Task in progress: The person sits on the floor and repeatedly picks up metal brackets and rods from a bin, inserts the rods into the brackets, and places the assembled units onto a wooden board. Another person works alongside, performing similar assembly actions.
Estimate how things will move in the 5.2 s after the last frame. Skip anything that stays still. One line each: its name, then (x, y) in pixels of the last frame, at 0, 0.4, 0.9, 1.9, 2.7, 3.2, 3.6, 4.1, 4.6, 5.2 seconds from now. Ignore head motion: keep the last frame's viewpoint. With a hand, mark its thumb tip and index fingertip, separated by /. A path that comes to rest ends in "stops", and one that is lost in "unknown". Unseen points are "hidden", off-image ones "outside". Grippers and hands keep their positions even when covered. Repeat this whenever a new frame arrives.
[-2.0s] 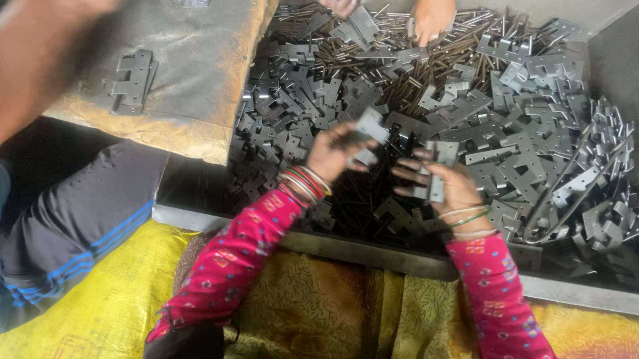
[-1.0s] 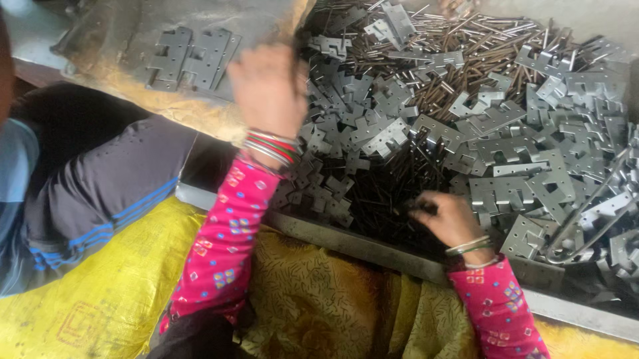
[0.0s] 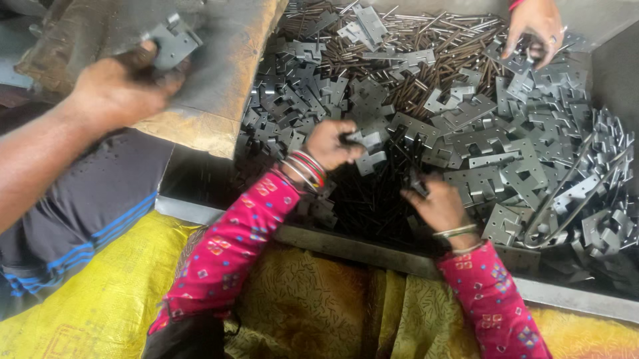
steel hinge bracket: (367, 150) (367, 140) (376, 149) (160, 55) (160, 55) hidden hidden hidden hidden hidden
steel hinge bracket: (417, 184) (442, 186) (448, 169) (172, 58) (172, 58) hidden hidden hidden hidden hidden
steel hinge bracket: hidden hidden hidden hidden (353, 152) (351, 118) (395, 180) (299, 67) (170, 74) hidden
steel hinge bracket: hidden hidden hidden (454, 162) (466, 175) (475, 184) (405, 183) (303, 65) (186, 76) hidden
steel hinge bracket: hidden hidden hidden hidden hidden hidden hidden hidden (424, 179) (439, 193)
thin metal rod: (413, 177) (435, 183) hidden hidden hidden hidden hidden hidden hidden hidden
thin metal rod: hidden hidden hidden hidden hidden (461, 180) (403, 168) hidden hidden hidden
left hand: (361, 151)/(365, 139) (366, 135)/(373, 128) (365, 162)/(372, 142) (278, 106)/(273, 96) (347, 140)/(345, 128) (336, 132)/(346, 110) (389, 200)/(393, 167) (281, 108)/(284, 77) (296, 108)/(293, 89) (341, 191)/(339, 192)
right hand: (406, 194)/(421, 191) (444, 175)/(423, 169) (435, 189)/(454, 165) (491, 166)/(489, 155) (376, 222)/(381, 214) (484, 162)/(474, 163) (413, 171)/(397, 167) (416, 206)/(423, 187) (456, 172)/(456, 170) (440, 171)/(425, 172)

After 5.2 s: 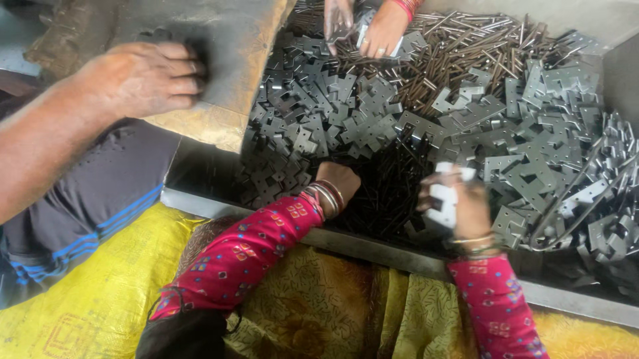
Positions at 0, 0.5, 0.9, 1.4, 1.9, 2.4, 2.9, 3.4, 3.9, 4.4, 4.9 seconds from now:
steel hinge bracket: hidden (359, 138) (381, 152) (404, 184) (218, 44) (177, 57) (177, 57) (177, 57) (177, 57) (177, 57) hidden
steel hinge bracket: (446, 194) (431, 186) (464, 196) (414, 179) (223, 43) (191, 60) (191, 60) (191, 60) (191, 60) (191, 60) hidden
steel hinge bracket: hidden hidden hidden hidden hidden hidden hidden (365, 142) (356, 141) (395, 168) (201, 58)
steel hinge bracket: hidden hidden hidden hidden hidden (541, 160) (548, 184) (411, 178) (437, 164) (415, 184) (207, 61)
left hand: (346, 190)/(344, 190) (334, 130)/(344, 110) (376, 158)/(370, 160) (404, 197)/(405, 175) (212, 71)/(202, 39) (340, 148)/(331, 147) (338, 183)/(330, 176) (360, 132)/(363, 130) (355, 142)/(358, 125) (411, 190)/(399, 155) (188, 71)/(185, 33)
right hand: (448, 172)/(431, 173) (411, 197)/(409, 188) (475, 167)/(458, 166) (426, 168)/(407, 165) (473, 184)/(494, 167) (531, 176)/(534, 173) (593, 176)/(562, 155) (407, 187)/(419, 182) (432, 173)/(442, 170) (433, 161)/(420, 159) (427, 204)/(429, 186)

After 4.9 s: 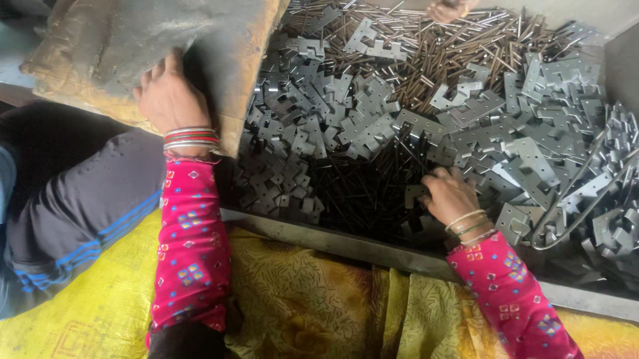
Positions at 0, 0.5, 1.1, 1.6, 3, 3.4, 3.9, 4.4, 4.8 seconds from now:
steel hinge bracket: (193, 62) (172, 56) hidden hidden hidden hidden hidden hidden hidden
steel hinge bracket: (199, 65) (182, 53) hidden hidden hidden hidden hidden hidden hidden
steel hinge bracket: hidden hidden (329, 128) (344, 107) (145, 57) (145, 57) hidden hidden hidden
steel hinge bracket: hidden (426, 188) (402, 144) (468, 160) (157, 61) (157, 61) hidden hidden hidden
steel hinge bracket: hidden hidden hidden hidden (331, 120) (327, 117) (326, 96) (375, 143) (193, 62)
steel hinge bracket: hidden hidden hidden hidden (475, 123) (450, 140) (478, 130) (407, 147) (200, 65)
thin metal rod: hidden hidden hidden hidden hidden hidden (444, 140) (396, 141) hidden
left hand: (179, 75)/(174, 37) (319, 139)/(300, 135) (321, 114)/(323, 99) (329, 126)/(346, 101) (335, 142)/(319, 139) (326, 127)/(315, 118) (321, 93)/(321, 93) (373, 156)/(372, 138) (180, 76)/(164, 32)
right hand: (424, 201)/(426, 183) (423, 192)/(429, 181) (409, 151)/(403, 134) (486, 126)/(477, 132) (504, 140)/(505, 126) (435, 133)/(437, 129) (462, 120)/(456, 120) (395, 146)/(392, 140) (453, 151)/(467, 139)

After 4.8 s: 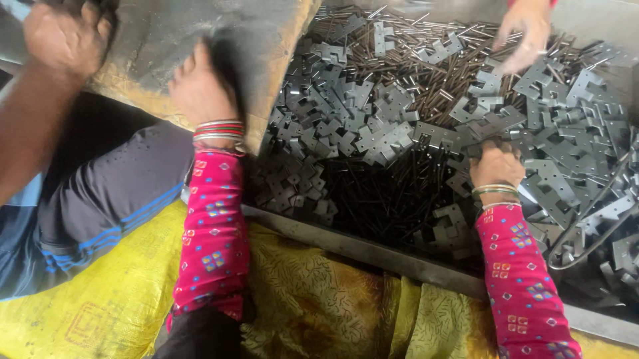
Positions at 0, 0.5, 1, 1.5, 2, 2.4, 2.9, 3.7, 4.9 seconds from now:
steel hinge bracket: (225, 62) (195, 64) (195, 64) (195, 64) (195, 64) (195, 64) (195, 64) hidden hidden
steel hinge bracket: (231, 65) (210, 67) (210, 67) (210, 67) (210, 67) (210, 67) (210, 67) hidden hidden
steel hinge bracket: hidden hidden hidden (381, 139) (383, 137) (411, 163) (284, 39) (182, 69) (182, 69)
steel hinge bracket: (491, 145) (534, 120) (529, 163) (419, 168) (533, 162) (422, 159) (288, 37) (199, 71) (199, 71)
steel hinge bracket: hidden hidden hidden hidden hidden hidden hidden (356, 130) (390, 137)
steel hinge bracket: hidden hidden hidden hidden hidden hidden (479, 130) (501, 135) (426, 147)
left hand: (211, 74)/(200, 33) (352, 147)/(352, 144) (378, 162)/(381, 134) (364, 163)/(358, 150) (379, 154)/(376, 144) (411, 175)/(408, 154) (270, 71)/(272, 41) (358, 156)/(362, 147) (381, 152)/(380, 134)
right hand: (471, 161)/(486, 150) (552, 139)/(557, 129) (545, 141)/(538, 138) (420, 184)/(433, 170) (559, 137)/(540, 145) (432, 143)/(413, 143) (451, 142)/(470, 133) (521, 117)/(487, 119) (411, 145)/(421, 135)

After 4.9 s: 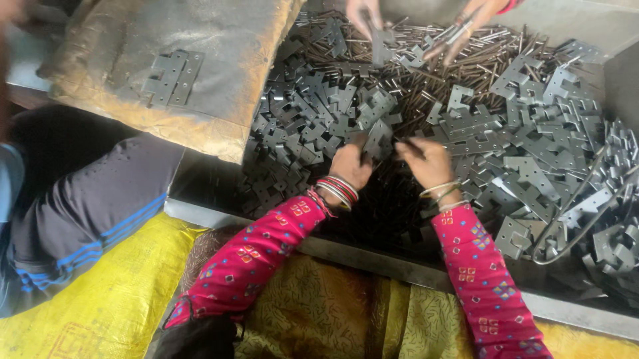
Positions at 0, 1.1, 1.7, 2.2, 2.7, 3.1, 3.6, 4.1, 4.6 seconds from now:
steel hinge bracket: (376, 140) (185, 58) (185, 58) hidden hidden hidden hidden hidden hidden
steel hinge bracket: (411, 149) (200, 59) (200, 59) hidden hidden hidden hidden hidden hidden
steel hinge bracket: hidden hidden (360, 139) (345, 105) (383, 153) (359, 117) (204, 58) (188, 66) (188, 66)
steel hinge bracket: hidden (444, 128) (390, 167) (451, 130) (394, 156) (364, 115) (213, 62) (203, 69) (203, 69)
steel hinge bracket: hidden hidden hidden hidden hidden (455, 135) (449, 122) (505, 135) (446, 140)
thin metal rod: hidden hidden hidden (417, 153) (388, 139) hidden hidden hidden hidden
left hand: (368, 155)/(367, 137) (341, 145)/(346, 135) (360, 166)/(367, 153) (341, 106)/(340, 98) (385, 172)/(378, 155) (352, 139)/(359, 118) (211, 64)/(192, 38) (364, 147)/(369, 136) (378, 141)/(381, 135)
right hand: (397, 147)/(407, 137) (435, 132)/(433, 122) (397, 183)/(389, 161) (435, 131)/(437, 128) (394, 148)/(387, 143) (443, 153)/(457, 145) (470, 111)/(464, 117) (502, 125)/(491, 117) (436, 150)/(448, 144)

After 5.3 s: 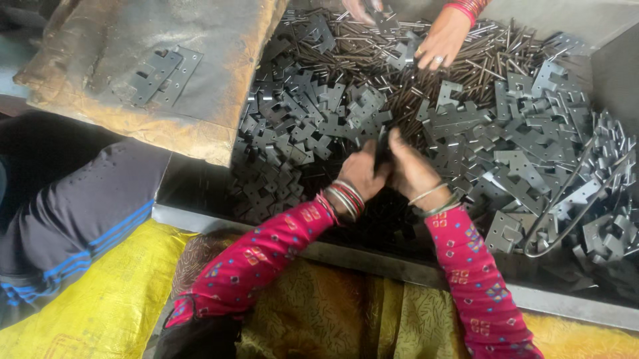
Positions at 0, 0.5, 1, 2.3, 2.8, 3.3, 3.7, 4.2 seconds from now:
steel hinge bracket: (379, 150) (348, 112) (185, 57) (168, 53) (168, 53) (168, 53) hidden hidden
steel hinge bracket: (386, 146) (351, 108) (188, 56) (181, 54) (181, 54) (181, 54) hidden hidden
steel hinge bracket: hidden hidden hidden (327, 113) (370, 145) (208, 48) (163, 77) (163, 77)
steel hinge bracket: hidden (431, 149) (441, 135) (387, 151) (400, 162) (215, 44) (180, 82) (180, 82)
left hand: (386, 167)/(375, 147) (339, 135)/(346, 109) (178, 74)/(169, 45) (316, 94)/(327, 107) (379, 157)/(369, 141) (205, 77)/(203, 47) (299, 124)/(304, 112) (331, 157)/(331, 138)
right hand: (396, 135)/(373, 147) (420, 156)/(430, 149) (466, 120)/(464, 117) (384, 156)/(388, 147) (400, 137)/(382, 148) (435, 181)/(437, 167) (429, 173)/(438, 165) (431, 156)/(461, 154)

